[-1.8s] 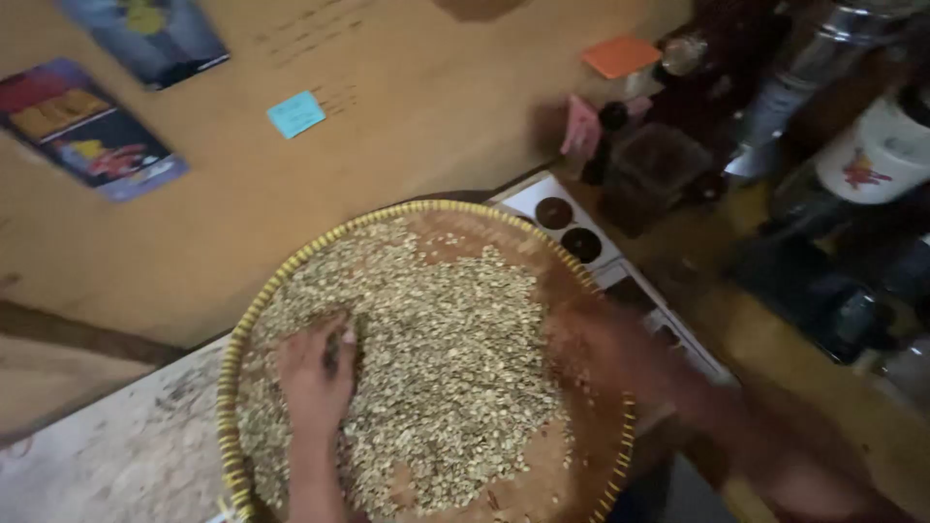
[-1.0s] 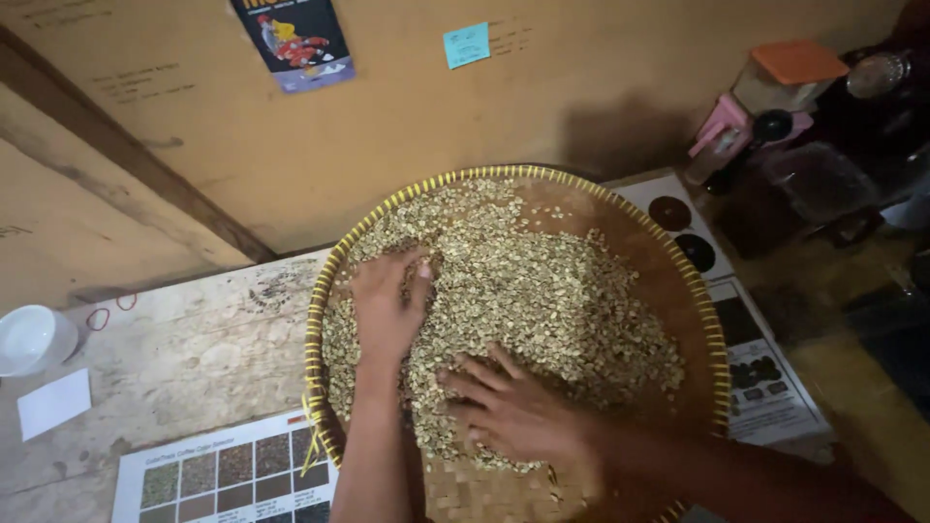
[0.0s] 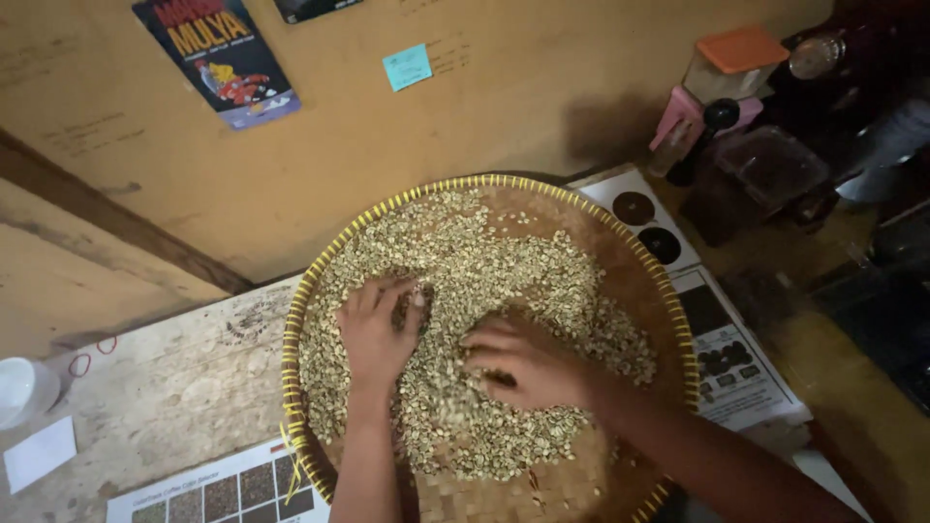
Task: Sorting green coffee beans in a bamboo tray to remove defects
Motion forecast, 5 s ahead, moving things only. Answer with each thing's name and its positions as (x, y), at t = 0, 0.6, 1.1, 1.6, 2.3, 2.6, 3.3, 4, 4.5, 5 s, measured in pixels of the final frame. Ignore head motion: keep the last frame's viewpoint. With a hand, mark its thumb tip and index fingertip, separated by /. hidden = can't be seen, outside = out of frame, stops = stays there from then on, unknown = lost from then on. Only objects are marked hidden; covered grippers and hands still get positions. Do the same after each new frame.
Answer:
left hand: (419, 302)/(415, 287) (399, 284)/(396, 273) (402, 284)/(397, 267) stops
right hand: (480, 386)/(462, 369) (427, 311)/(418, 276) (518, 273)/(504, 243) (492, 260)/(483, 251) (480, 241)/(484, 238) (512, 222)/(510, 224) (512, 268)/(509, 272) (499, 303)/(498, 302) (501, 289)/(498, 292) (505, 296)/(504, 298)

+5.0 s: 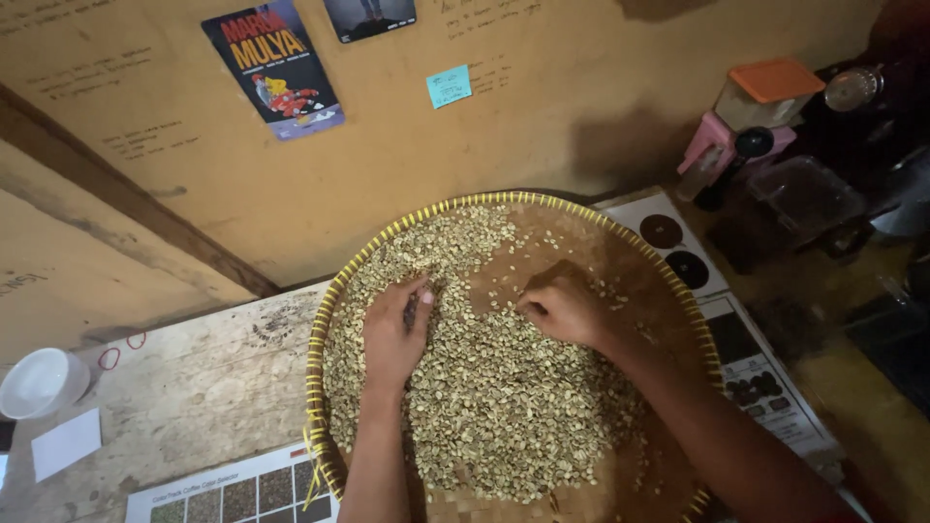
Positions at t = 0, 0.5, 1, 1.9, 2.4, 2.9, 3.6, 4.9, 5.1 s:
right hand: (527, 312)/(526, 314) (512, 320)/(512, 318) (507, 311)/(514, 311) (520, 311)/(519, 311) (519, 310)/(521, 310) (516, 313)/(516, 311) (508, 313)/(512, 312) (504, 320)/(503, 321) (506, 315)/(501, 314)

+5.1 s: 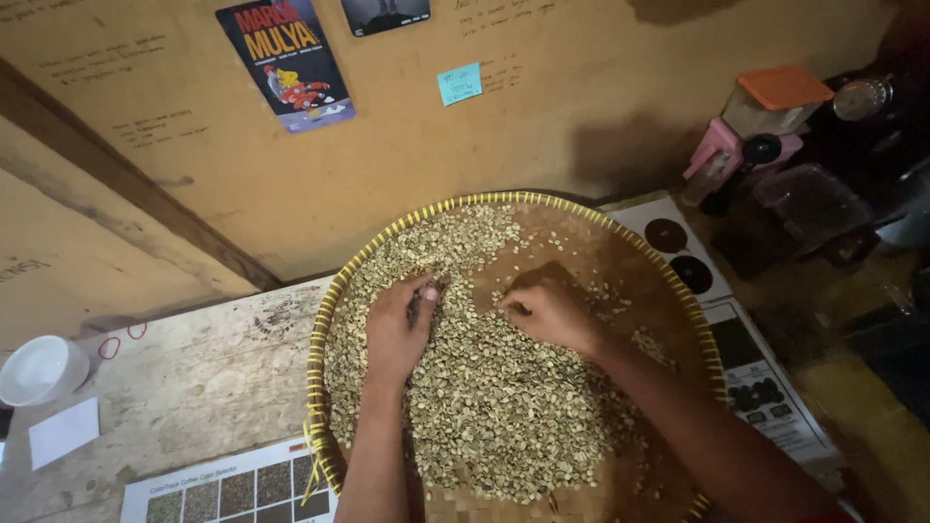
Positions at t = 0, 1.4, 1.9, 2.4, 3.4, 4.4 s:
pile of green coffee beans: (477, 360) (489, 356) (488, 344) (499, 331) (481, 343) (485, 352)
left hand: (433, 291)/(432, 275) (417, 296)/(420, 278) (400, 291)/(399, 271) (373, 292)/(368, 272) (510, 348)/(502, 330) (415, 285)/(405, 283)
right hand: (510, 316)/(505, 315) (536, 522)/(493, 477) (471, 461)/(449, 444) (417, 404)/(402, 356) (562, 323)/(561, 294) (439, 284)/(432, 254)

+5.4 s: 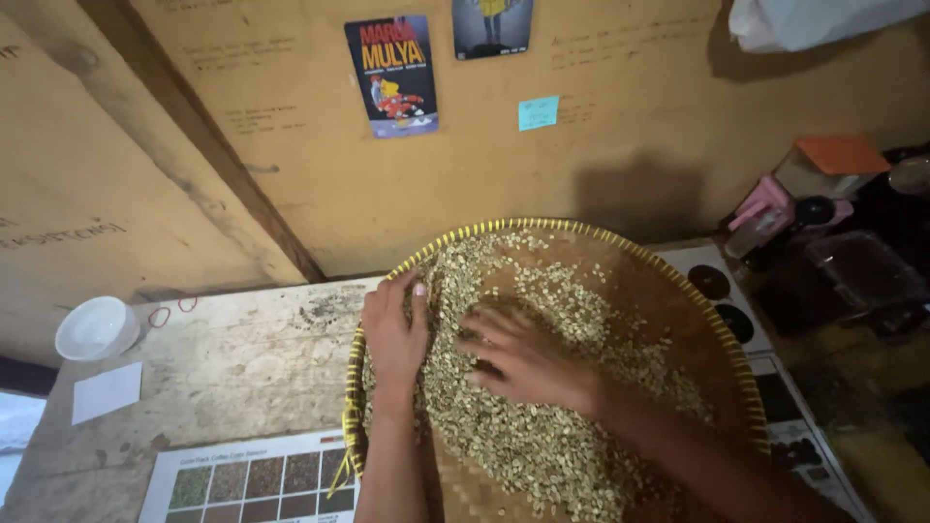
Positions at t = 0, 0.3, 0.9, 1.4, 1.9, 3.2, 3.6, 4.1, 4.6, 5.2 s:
pile of green coffee beans: (530, 370) (544, 365) (538, 359) (534, 366) (527, 368) (529, 369) (507, 363) (520, 364) (515, 366) (526, 370)
left hand: (419, 285)/(418, 270) (409, 283)/(406, 269) (403, 279)/(401, 265) (403, 280)/(398, 266) (405, 279)/(402, 264) (408, 279)/(405, 263) (425, 282)/(419, 266) (471, 308)/(454, 281) (561, 344)/(574, 326) (430, 356)/(403, 334)
right hand: (467, 376)/(455, 346) (418, 387)/(422, 353) (453, 414)/(443, 388) (484, 367)/(488, 352) (458, 329)/(460, 334) (479, 339)/(471, 340) (549, 320)/(541, 318) (586, 356)/(569, 352) (588, 327)/(571, 316) (583, 335)/(565, 328)

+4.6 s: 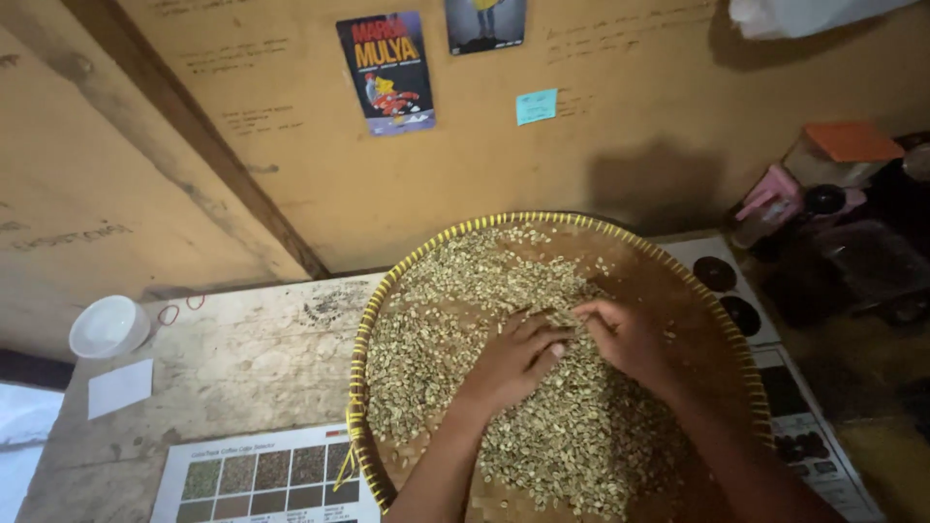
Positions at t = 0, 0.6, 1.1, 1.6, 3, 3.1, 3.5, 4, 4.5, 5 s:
pile of green coffee beans: (516, 363) (527, 367) (527, 365) (527, 356) (535, 362) (536, 365) (535, 370) (531, 371) (535, 373) (523, 361)
left hand: (560, 341)/(573, 322) (430, 354)/(404, 332) (522, 381)/(531, 355) (466, 343)/(475, 326) (507, 366)/(504, 338) (503, 363)/(500, 337) (493, 354)/(495, 336) (496, 355)/(496, 336) (487, 350)/(488, 331) (476, 351)/(474, 331)
right hand: (588, 322)/(571, 312) (583, 331)/(564, 324) (582, 421)/(568, 419) (572, 425)/(574, 424) (556, 499)/(558, 494) (558, 496)/(558, 495) (626, 485)/(625, 483) (802, 391)/(780, 393) (809, 383)/(793, 361) (575, 422)/(561, 389)

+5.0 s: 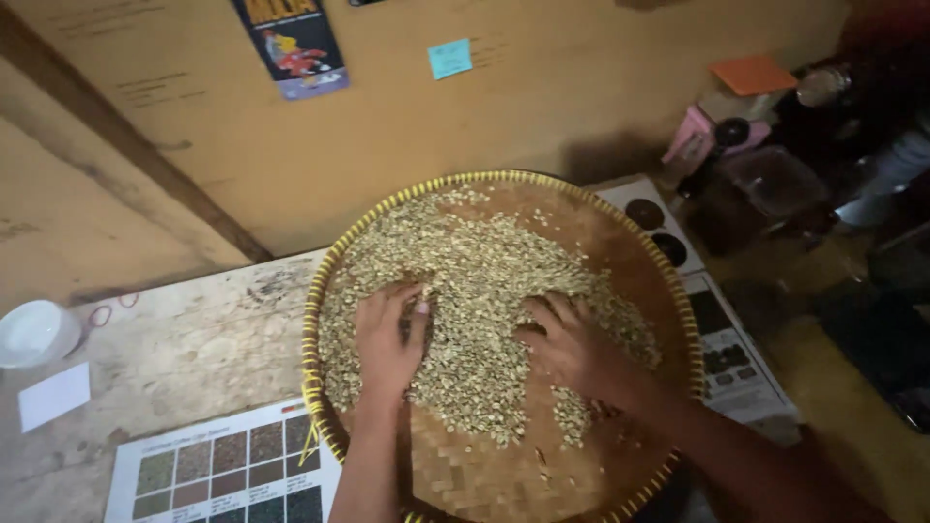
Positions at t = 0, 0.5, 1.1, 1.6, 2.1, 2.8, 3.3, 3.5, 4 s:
pile of green coffee beans: (472, 312) (490, 296) (488, 295) (498, 298) (503, 285) (501, 284) (482, 290) (472, 288) (486, 295)
left hand: (426, 308)/(421, 288) (398, 298)/(392, 281) (391, 296)/(387, 281) (361, 296)/(355, 281) (361, 294)/(352, 278) (377, 296)/(371, 280) (397, 299)/(385, 280) (453, 309)/(448, 287) (458, 328)/(457, 306)
right hand: (528, 365)/(512, 336) (484, 380)/(431, 362) (494, 399)/(451, 376) (391, 436)/(389, 412) (423, 345)/(420, 301) (358, 314)/(361, 282) (469, 318)/(465, 294) (509, 299)/(496, 282) (532, 297)/(526, 273)

